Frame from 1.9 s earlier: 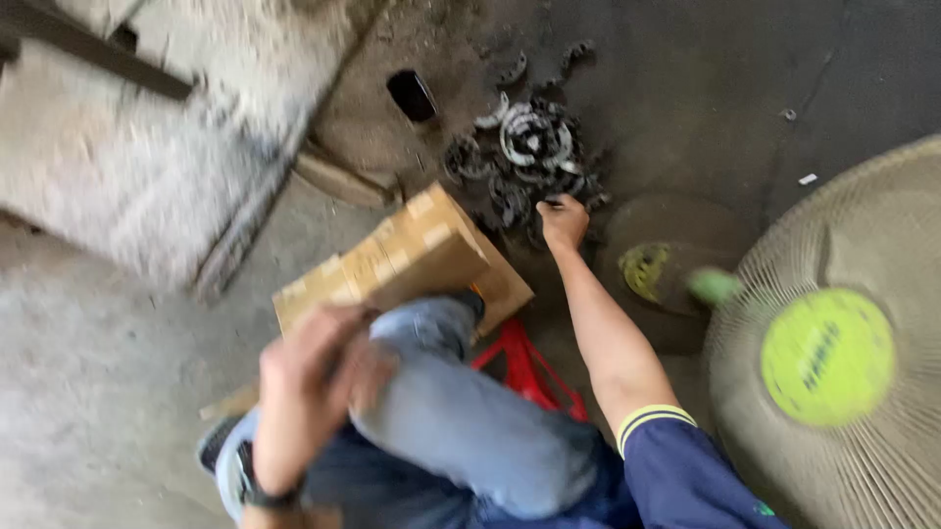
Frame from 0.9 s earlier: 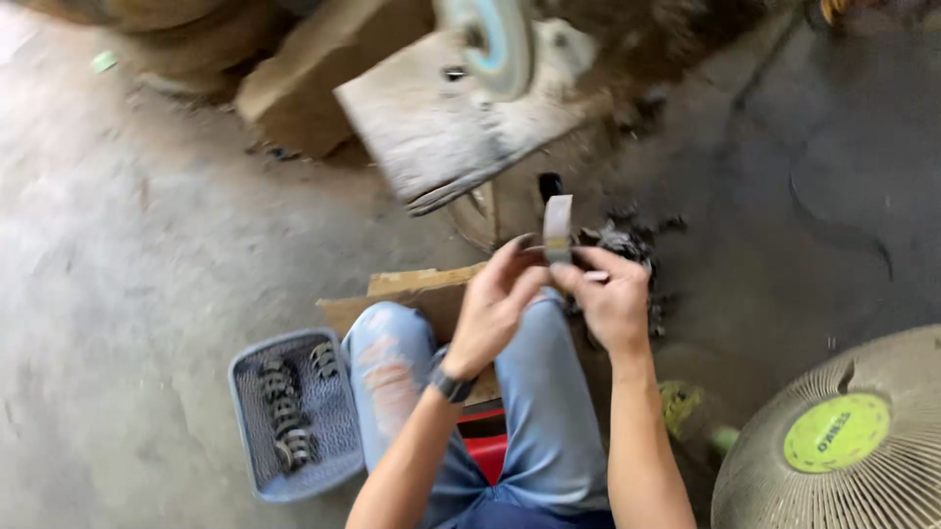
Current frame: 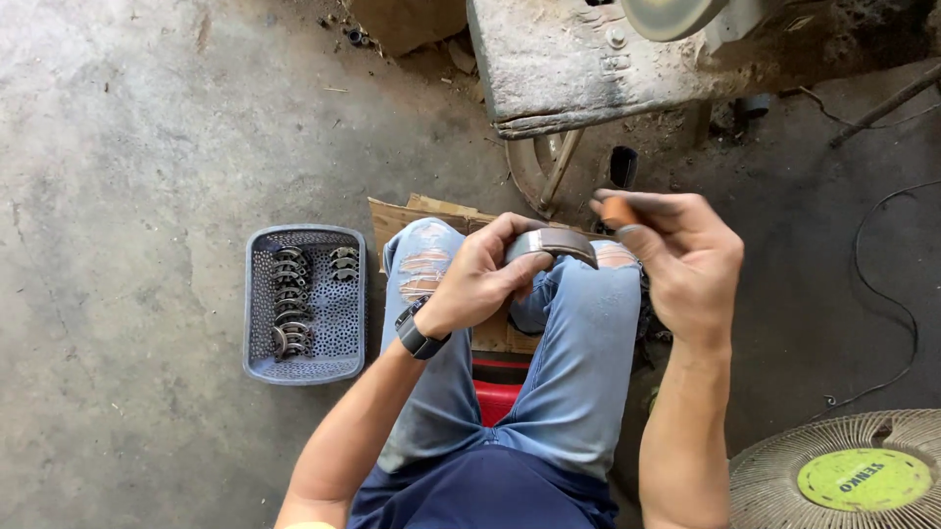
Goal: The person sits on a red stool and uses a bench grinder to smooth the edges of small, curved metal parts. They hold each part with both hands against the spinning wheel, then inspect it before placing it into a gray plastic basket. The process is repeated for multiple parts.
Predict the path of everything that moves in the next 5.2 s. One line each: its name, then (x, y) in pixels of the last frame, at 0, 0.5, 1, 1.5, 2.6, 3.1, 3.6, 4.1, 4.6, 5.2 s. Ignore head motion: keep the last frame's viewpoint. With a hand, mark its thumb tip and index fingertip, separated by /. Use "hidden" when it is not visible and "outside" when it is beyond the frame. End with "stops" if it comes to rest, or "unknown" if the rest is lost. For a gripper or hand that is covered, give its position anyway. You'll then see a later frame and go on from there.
curved metal brake shoe: (551, 244) (538, 244) (562, 240) (624, 133) (617, 115) (632, 106) (631, 108) (622, 106) (614, 114) (625, 119)
orange-brown curved lining piece: (617, 213) (558, 234) (697, 241) hidden hidden hidden hidden hidden hidden hidden
left hand: (546, 258)/(547, 236) (537, 247)/(544, 231) (541, 261)/(544, 234) (615, 142)/(608, 128) (622, 109)/(617, 97) (633, 107)/(628, 93) (633, 108)/(630, 90) (617, 111)/(612, 93) (613, 124)/(604, 127) (632, 118)/(626, 107)
right hand: (621, 222)/(627, 195) (577, 233)/(560, 211) (663, 245)/(673, 227) (635, 136)/(634, 134) (643, 118)/(637, 119) (651, 117)/(648, 114) (652, 119)/(648, 119) (638, 117)/(635, 117) (642, 120)/(638, 118) (651, 126)/(647, 122)

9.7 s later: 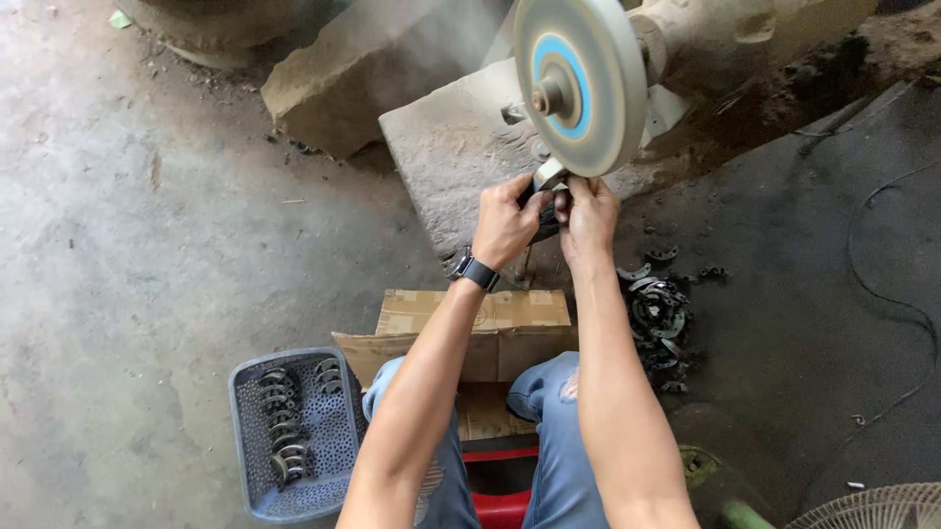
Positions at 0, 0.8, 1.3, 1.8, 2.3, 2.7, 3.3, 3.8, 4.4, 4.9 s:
curved metal brake shoe: (551, 175) (536, 169) (548, 178) (548, 173) (532, 169) (549, 181) (541, 178) (540, 181) (546, 178) (549, 179)
left hand: (543, 194)/(540, 186) (521, 194)/(515, 186) (541, 201)/(528, 199) (538, 197)/(532, 193) (514, 195)/(507, 175) (538, 199)/(533, 176) (533, 194)/(528, 174) (523, 206)/(518, 183) (537, 201)/(533, 184) (541, 198)/(536, 178)
right hand: (573, 170)/(570, 175) (549, 168)/(544, 169) (570, 175)/(565, 176) (566, 171)/(560, 176) (545, 173)/(539, 178) (572, 182)/(569, 184) (567, 177)/(563, 181) (554, 179)/(552, 184) (569, 174)/(565, 177) (573, 176)/(571, 182)

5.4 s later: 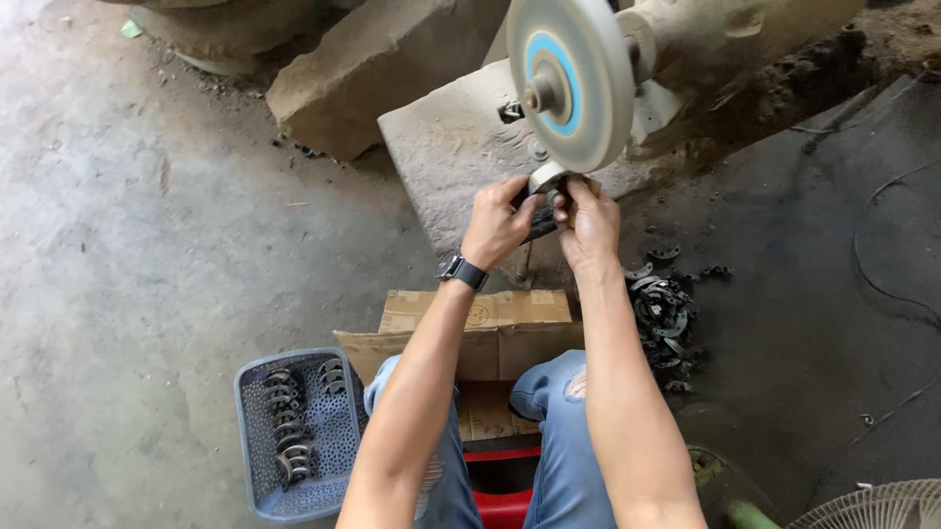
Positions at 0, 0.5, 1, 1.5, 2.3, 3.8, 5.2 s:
curved metal brake shoe: (547, 176) (556, 168) (545, 168) (540, 174) (539, 176) (601, 241) (562, 182)
left hand: (539, 198)/(535, 179) (546, 191)/(539, 180) (536, 189)/(533, 171) (530, 199)/(525, 180) (518, 195)/(515, 173) (581, 245)/(584, 243) (546, 196)/(544, 191)
right hand: (575, 175)/(573, 175) (580, 168)/(578, 168) (568, 167)/(568, 167) (564, 171)/(561, 172) (554, 185)/(553, 179) (615, 231)/(599, 217) (577, 198)/(571, 193)

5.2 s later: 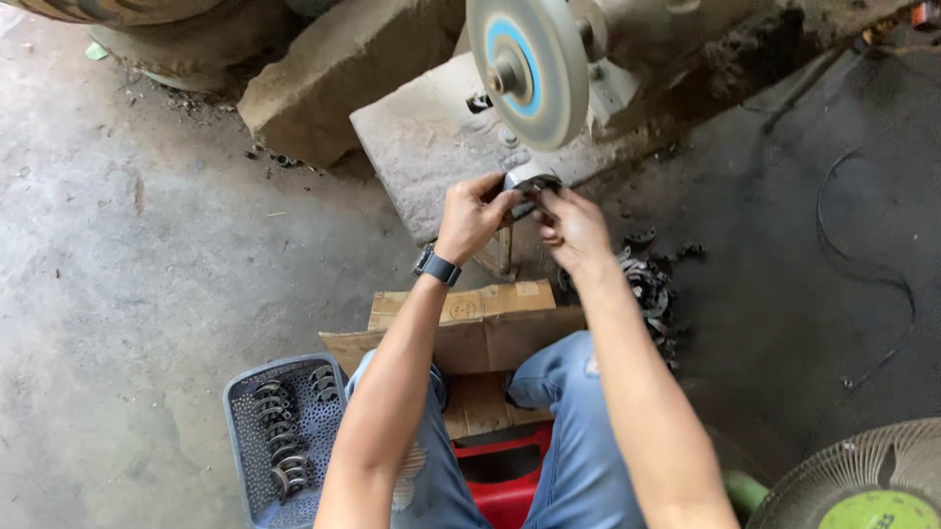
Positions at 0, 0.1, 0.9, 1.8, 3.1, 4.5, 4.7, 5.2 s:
left hand: (516, 192)/(514, 187) (513, 190)/(509, 172) (512, 175)/(503, 159) (501, 191)/(491, 170) (526, 188)/(519, 169) (504, 193)/(496, 172) (502, 194)/(494, 177) (510, 192)/(502, 179)
right hand: (547, 193)/(541, 189) (542, 183)/(535, 176) (540, 169)/(534, 164) (530, 181)/(524, 177) (558, 169)/(552, 165) (538, 176)/(531, 171) (536, 178)/(529, 173) (541, 171)/(536, 165)

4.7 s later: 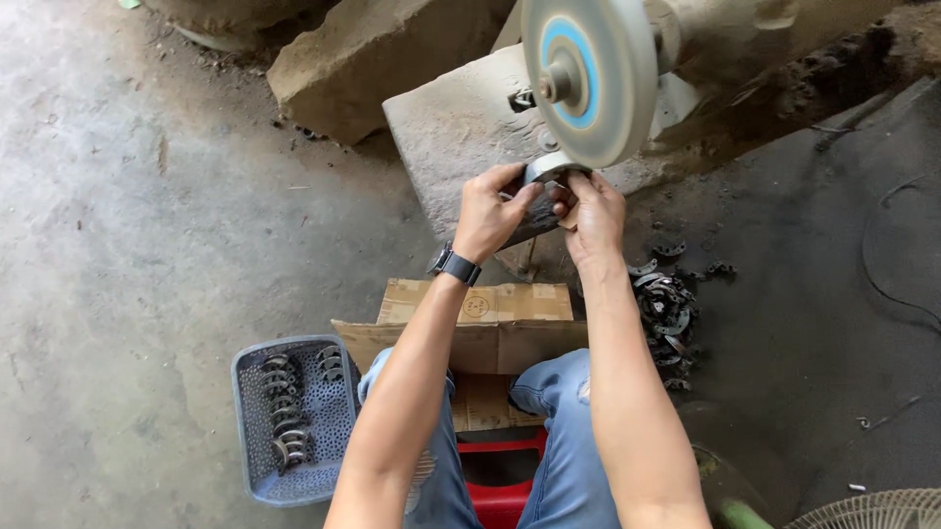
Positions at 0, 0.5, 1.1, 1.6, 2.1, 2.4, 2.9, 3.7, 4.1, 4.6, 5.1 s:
left hand: (536, 185)/(529, 167) (546, 184)/(538, 169) (556, 190)/(549, 174) (535, 197)/(526, 179) (535, 193)/(528, 175) (525, 189)/(520, 172) (534, 188)/(524, 173) (524, 190)/(518, 166) (523, 194)/(515, 171) (528, 192)/(520, 179) (523, 192)/(515, 171)
right hand: (573, 171)/(566, 164) (580, 164)/(575, 157) (594, 161)/(587, 157) (569, 166)/(563, 161) (568, 161)/(560, 160) (564, 159)/(556, 158) (569, 157)/(561, 158) (559, 162)/(552, 159) stops

